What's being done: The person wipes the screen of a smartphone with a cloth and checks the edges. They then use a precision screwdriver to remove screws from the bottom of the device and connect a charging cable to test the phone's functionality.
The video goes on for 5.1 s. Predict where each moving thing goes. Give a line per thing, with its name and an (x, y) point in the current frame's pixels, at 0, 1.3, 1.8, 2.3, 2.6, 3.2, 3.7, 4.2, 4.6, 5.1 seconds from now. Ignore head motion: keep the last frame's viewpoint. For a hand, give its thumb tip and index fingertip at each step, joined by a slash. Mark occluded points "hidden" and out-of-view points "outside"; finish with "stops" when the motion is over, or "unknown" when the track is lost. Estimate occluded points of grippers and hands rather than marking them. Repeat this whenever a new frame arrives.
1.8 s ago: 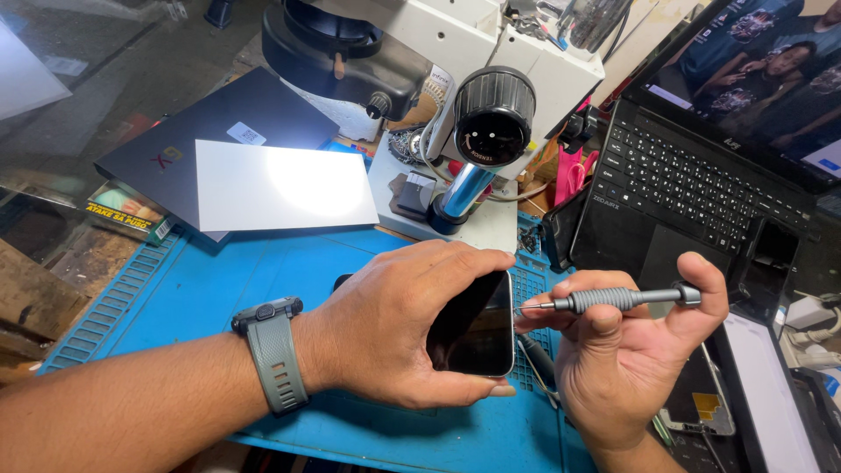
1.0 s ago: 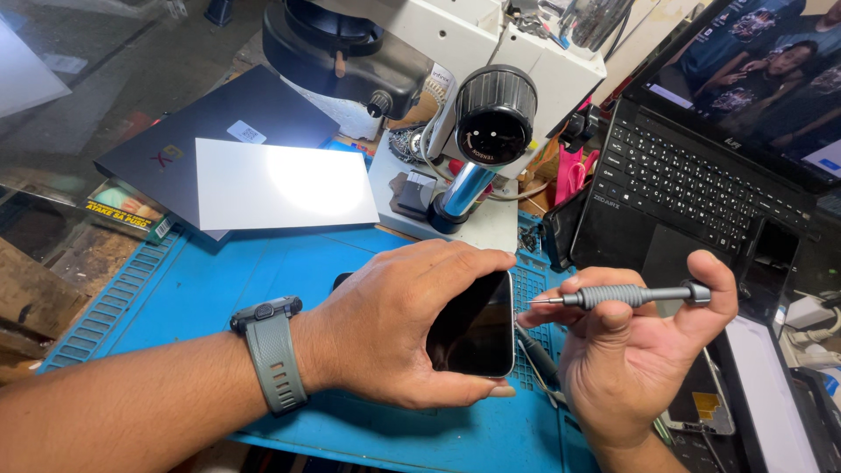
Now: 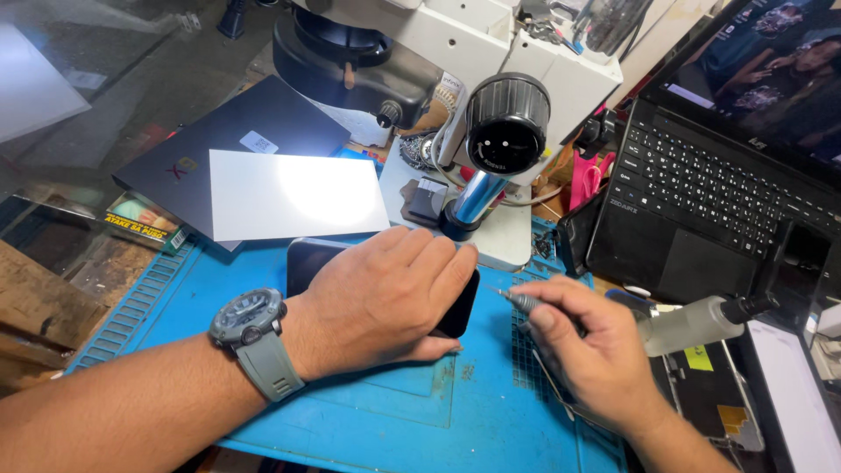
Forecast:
grey precision screwdriver: (534, 307) (527, 348) (522, 349) (522, 351) (520, 352) (520, 352) (519, 352) (518, 352) (518, 350) (511, 347)
left hand: (453, 354)/(461, 262) (463, 357)/(432, 316) (465, 346)/(431, 314) stops
right hand: (538, 311)/(518, 297) (508, 363)/(519, 334) (501, 363)/(513, 336) (499, 365)/(512, 339) (499, 366)/(513, 342) (498, 367)/(512, 343) (497, 368)/(512, 341) (497, 367)/(512, 340) (499, 363)/(509, 336) (501, 357)/(498, 334)

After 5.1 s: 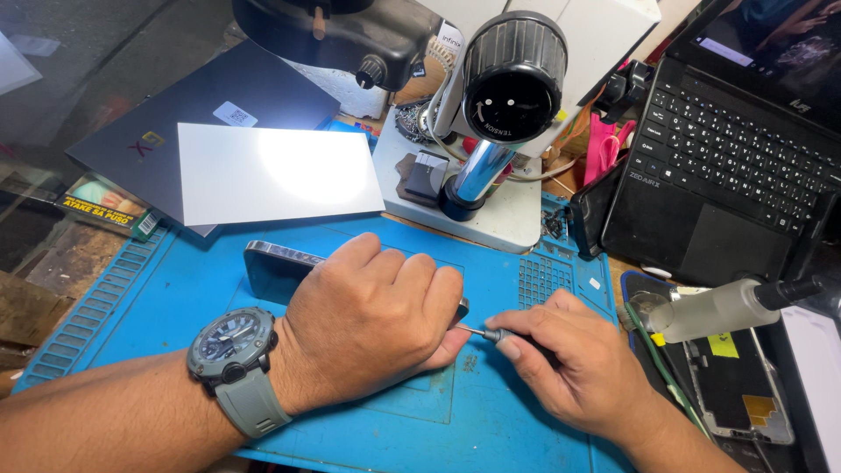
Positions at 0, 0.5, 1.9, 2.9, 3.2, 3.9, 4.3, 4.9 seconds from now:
right hand: (503, 350)/(499, 325) (492, 361)/(509, 330) (488, 363)/(501, 325) (487, 365)/(501, 324) (491, 364)/(498, 325) (486, 354)/(495, 308) (489, 357)/(501, 317) (496, 355)/(496, 314)

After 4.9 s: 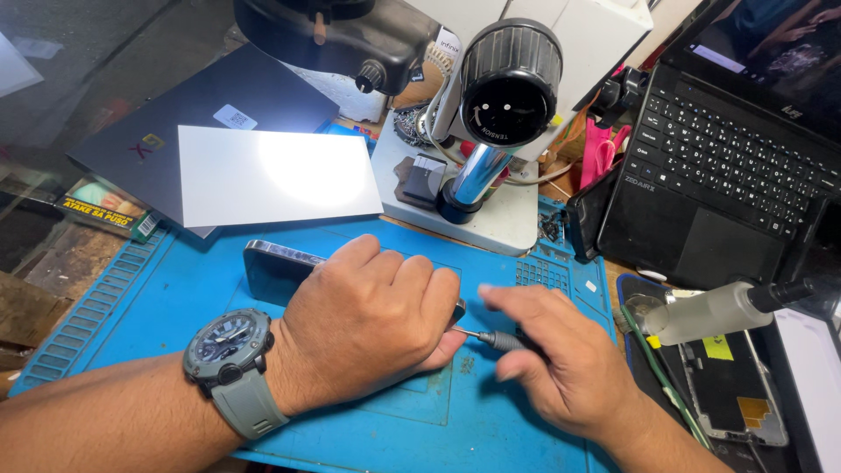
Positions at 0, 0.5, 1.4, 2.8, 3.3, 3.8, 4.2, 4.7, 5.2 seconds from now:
grey precision screwdriver: (510, 343) (496, 338) (511, 348) (510, 350) (511, 351) (530, 346) (525, 348) stops
right hand: (494, 356)/(494, 316) (487, 351)/(495, 324) (481, 357)/(495, 332) (475, 361)/(490, 333) (476, 365)/(489, 334) (494, 357)/(507, 329) (493, 359)/(511, 330) stops

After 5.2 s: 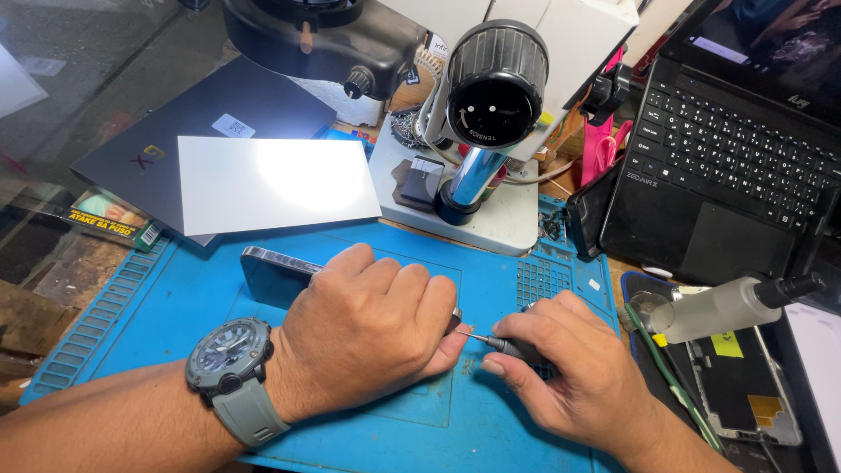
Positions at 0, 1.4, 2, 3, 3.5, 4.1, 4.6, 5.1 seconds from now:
grey precision screwdriver: (518, 349) (515, 349) (516, 351) (515, 348) (516, 347) (517, 351) (510, 348) (500, 340)

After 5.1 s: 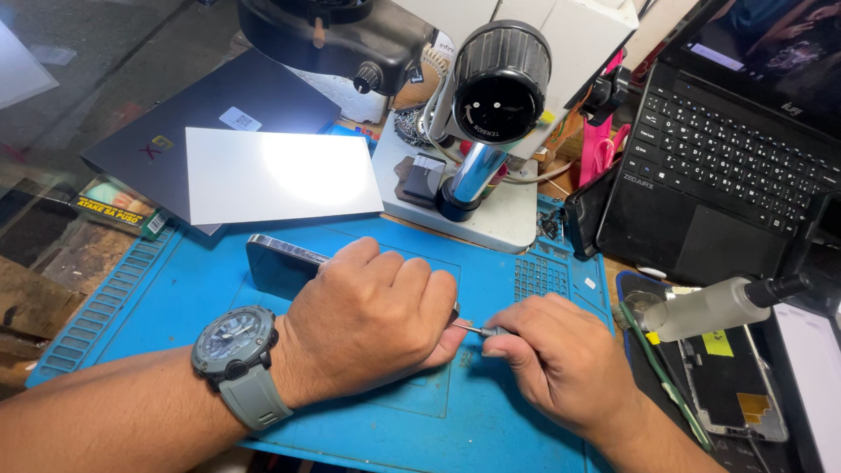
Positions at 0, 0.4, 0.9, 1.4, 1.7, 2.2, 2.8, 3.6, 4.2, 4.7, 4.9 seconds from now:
black smartphone: (286, 268) (285, 269) (283, 269) (283, 269) (284, 267) (283, 270) (281, 274) (417, 305) (457, 310) (443, 289) (435, 289)
grey precision screwdriver: (499, 334) (512, 343) (510, 343) (510, 343) (506, 343) (506, 344) (505, 352) (546, 280) (556, 302) stops
left hand: (458, 329)/(414, 311) (459, 331)/(413, 309) (458, 329)/(413, 309) (458, 328)/(411, 311) (459, 328)/(412, 313) (460, 329)/(411, 315) (455, 332)/(411, 316) (399, 329)/(390, 276) (419, 323)/(431, 288) (436, 344)/(436, 248) (433, 353)/(410, 246)
right hand: (477, 353)/(497, 320) (473, 358)/(495, 312) (468, 361)/(491, 315) (475, 355)/(488, 309) (475, 353)/(488, 317) (470, 362)/(485, 319) (469, 357)/(476, 326) (542, 288)/(536, 264) (752, 257)/(755, 258) outside outside/(534, 471)

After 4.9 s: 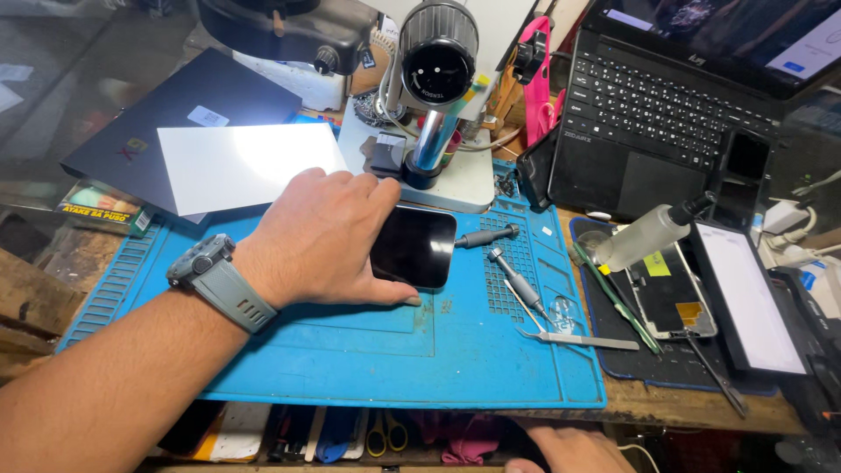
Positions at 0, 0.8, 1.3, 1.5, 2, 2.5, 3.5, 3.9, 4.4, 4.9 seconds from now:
black smartphone: (405, 243) (439, 248) (440, 254) (442, 258) (442, 262) (445, 264) (449, 231) (459, 252) (463, 260) (457, 228)
white charging cable: (639, 452) (561, 374) (529, 289) (516, 286) (507, 295) (503, 295) (629, 311) (635, 345) (627, 355) (648, 326)
left hand: (410, 299)/(377, 208) (421, 290)/(455, 190) (419, 285)/(460, 195) (420, 287)/(463, 199) (412, 288)/(466, 206) (405, 296)/(466, 213) (434, 282)/(456, 174) (438, 294)/(475, 195) (433, 299)/(481, 190) (426, 271)/(444, 174)
right hand: (521, 463)/(520, 410) (581, 414)/(554, 379) (533, 300)/(527, 281) (522, 299)/(514, 288) (514, 307)/(515, 297) (507, 303)/(507, 300) (501, 392)/(501, 341) (484, 304)/(479, 257) (519, 275)/(492, 266) (572, 351)/(551, 291)

